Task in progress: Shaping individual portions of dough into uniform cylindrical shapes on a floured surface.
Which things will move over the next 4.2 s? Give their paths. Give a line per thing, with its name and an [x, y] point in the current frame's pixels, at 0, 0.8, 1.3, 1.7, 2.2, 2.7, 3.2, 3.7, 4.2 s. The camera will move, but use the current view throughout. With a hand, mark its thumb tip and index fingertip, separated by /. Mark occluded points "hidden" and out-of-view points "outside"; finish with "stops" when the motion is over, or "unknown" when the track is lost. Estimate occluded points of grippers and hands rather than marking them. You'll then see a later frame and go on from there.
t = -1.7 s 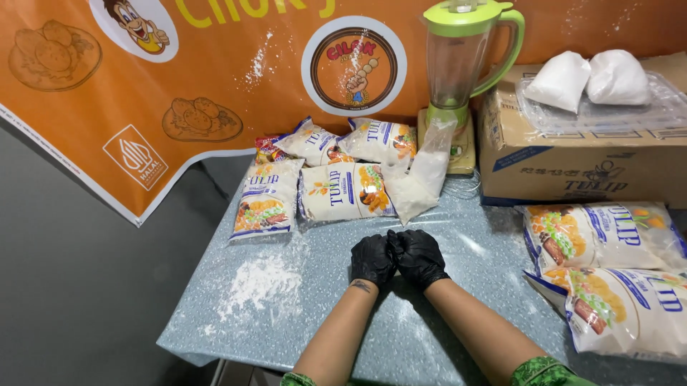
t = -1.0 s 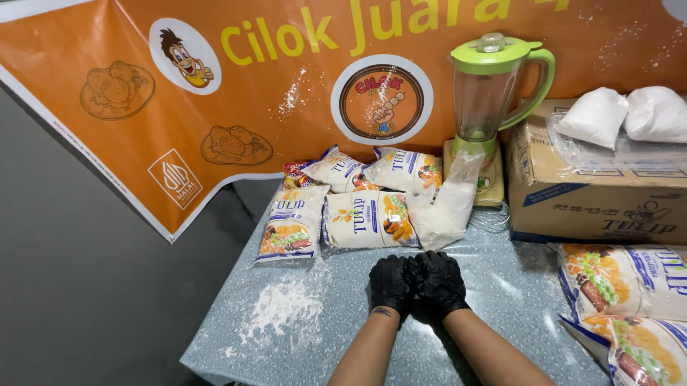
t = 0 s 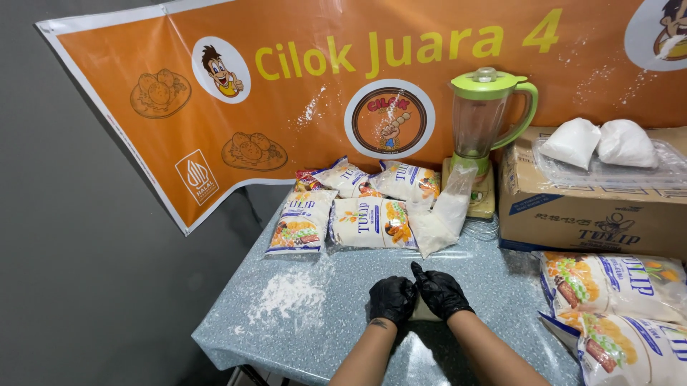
pale dough portion: [421, 303] [411, 302] [408, 304] [407, 308] [408, 307] [409, 307] [409, 294] [405, 274] [409, 290]
left hand: [412, 286]/[408, 292] [406, 273]/[404, 287] [402, 271]/[401, 284] [402, 276]/[402, 288] [402, 277]/[403, 288] [402, 278]/[403, 288] [394, 273]/[396, 267] [391, 262]/[389, 251] [400, 278]/[398, 282]
right hand: [412, 266]/[418, 289] [400, 260]/[410, 289] [402, 259]/[412, 280] [403, 262]/[411, 282] [404, 262]/[410, 279] [405, 262]/[412, 281] [401, 249]/[410, 273] [402, 238]/[406, 255] [416, 292]/[415, 275]

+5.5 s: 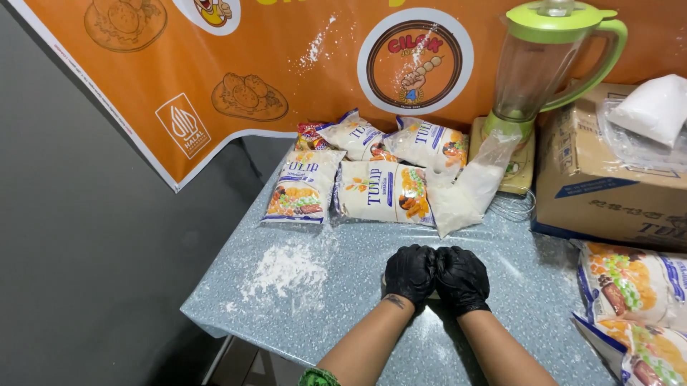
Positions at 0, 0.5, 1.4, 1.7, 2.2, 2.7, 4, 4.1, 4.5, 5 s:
pale dough portion: [434, 285] [429, 270] [431, 302] [441, 313] hidden hidden [458, 296] [457, 290] [454, 276] [450, 261]
left hand: [434, 251]/[428, 252] [430, 241]/[423, 233] [441, 345]/[444, 305] [440, 343]/[441, 308] [438, 279]/[433, 268] [445, 232]/[437, 243] [451, 292]/[449, 262] [451, 286]/[447, 258] [454, 264]/[449, 261] [455, 231]/[447, 242]
right hand: [431, 254]/[434, 240] [431, 246]/[437, 240] [445, 344]/[456, 301] [453, 350]/[458, 319] [441, 279]/[447, 285] [445, 240]/[451, 245] [466, 298]/[470, 275] [466, 282]/[466, 267] [450, 248]/[454, 259] [452, 220]/[454, 238]

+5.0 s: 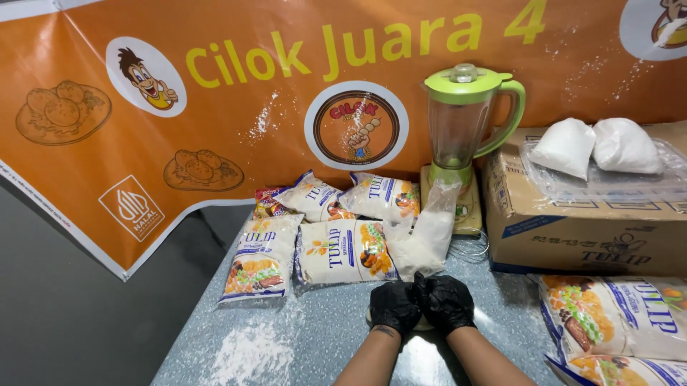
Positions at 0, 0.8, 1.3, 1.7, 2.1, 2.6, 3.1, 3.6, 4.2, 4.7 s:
pale dough portion: [422, 318] [424, 319] [429, 339] [433, 356] [427, 326] [425, 314] [430, 332] [436, 359] [429, 336] [425, 316]
left hand: [422, 287]/[416, 298] [425, 332]/[422, 307] [433, 359]/[426, 343] [428, 334]/[420, 337] [424, 296]/[419, 311] [421, 276]/[417, 290] [432, 354]/[425, 316] [433, 360]/[428, 350] [425, 308]/[418, 320] [418, 289]/[411, 301]
right hand: [416, 276]/[423, 292] [423, 337]/[425, 307] [429, 347]/[434, 342] [420, 318]/[435, 344] [417, 288]/[427, 300] [412, 279]/[421, 284] [423, 359]/[423, 315] [440, 350]/[448, 357] [419, 306]/[430, 323] [417, 287]/[430, 307]

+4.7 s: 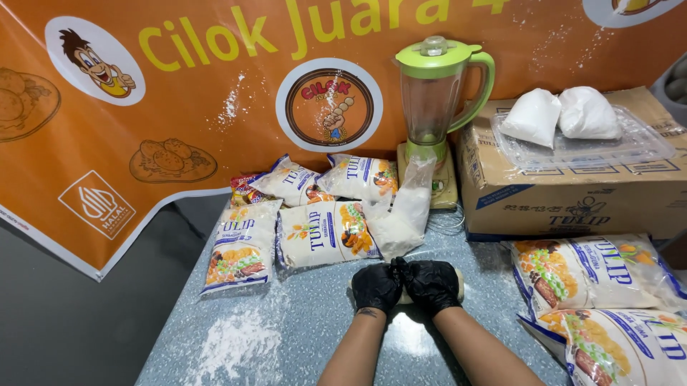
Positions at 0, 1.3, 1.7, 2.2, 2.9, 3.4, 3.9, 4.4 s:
pale dough portion: [407, 292] [411, 313] [409, 319] [405, 294] [402, 284] [401, 294] [406, 309] [407, 308]
left hand: [399, 266]/[393, 279] [408, 321]/[402, 298] [404, 309]/[395, 300] [397, 276]/[390, 287] [401, 265]/[390, 274] [396, 278]/[387, 271] [401, 306]/[397, 292] [400, 289]/[393, 299]
right hand: [397, 266]/[411, 283] [413, 324]/[413, 301] [406, 312]/[414, 306] [405, 280]/[411, 274] [397, 264]/[402, 255] [400, 282]/[405, 268] [406, 313]/[409, 288] [402, 302]/[411, 294]

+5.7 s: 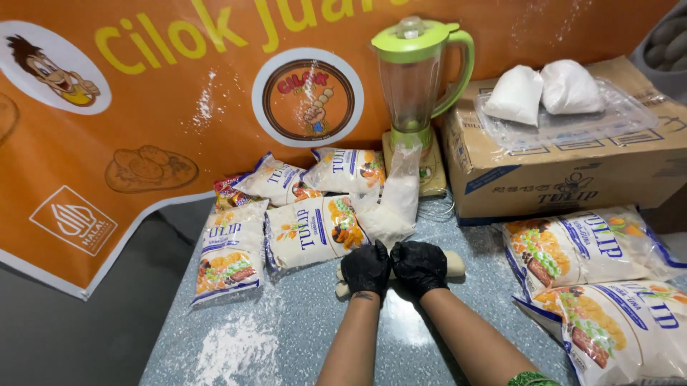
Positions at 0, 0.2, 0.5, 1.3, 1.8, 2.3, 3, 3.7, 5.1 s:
pale dough portion: [395, 273] [399, 274] [398, 279] [395, 302] [388, 271] [395, 271] [407, 303] [432, 341] [431, 360]
left hand: [379, 240]/[377, 259] [383, 246]/[380, 263] [382, 259]/[375, 277] [377, 299]/[367, 296] [367, 256]/[360, 275] [368, 261]/[359, 277] [409, 330]/[376, 298] [411, 365]/[413, 318] [427, 348]/[417, 313]
right hand: [389, 253]/[396, 241] [388, 257]/[395, 243] [390, 288]/[395, 256] [406, 296]/[421, 292] [393, 262]/[409, 264] [416, 249]/[429, 254] [429, 309]/[437, 309] [434, 326]/[438, 309] outside/[429, 325]

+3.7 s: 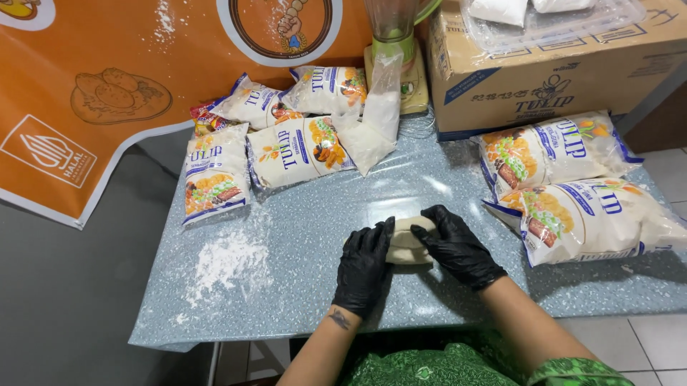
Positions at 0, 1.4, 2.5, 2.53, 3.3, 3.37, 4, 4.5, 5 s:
pale dough portion: [409, 240] [408, 257] [395, 236] [394, 233] [388, 207] [389, 212] [398, 238] [400, 248] [392, 239]
left hand: [390, 263]/[392, 220] [404, 245]/[396, 217] [392, 203]/[387, 217] [392, 200]/[387, 215] [388, 178]/[378, 184] [390, 181]/[380, 185] [390, 242]/[389, 223] [396, 243]/[393, 223] [384, 212]/[379, 222]
right hand: [411, 227]/[416, 214] [406, 283]/[408, 231] [384, 198]/[392, 207] [384, 195]/[392, 205] [386, 170]/[388, 178] [383, 176]/[385, 179] [405, 253]/[401, 219] [414, 235]/[403, 219] [378, 205]/[386, 207]

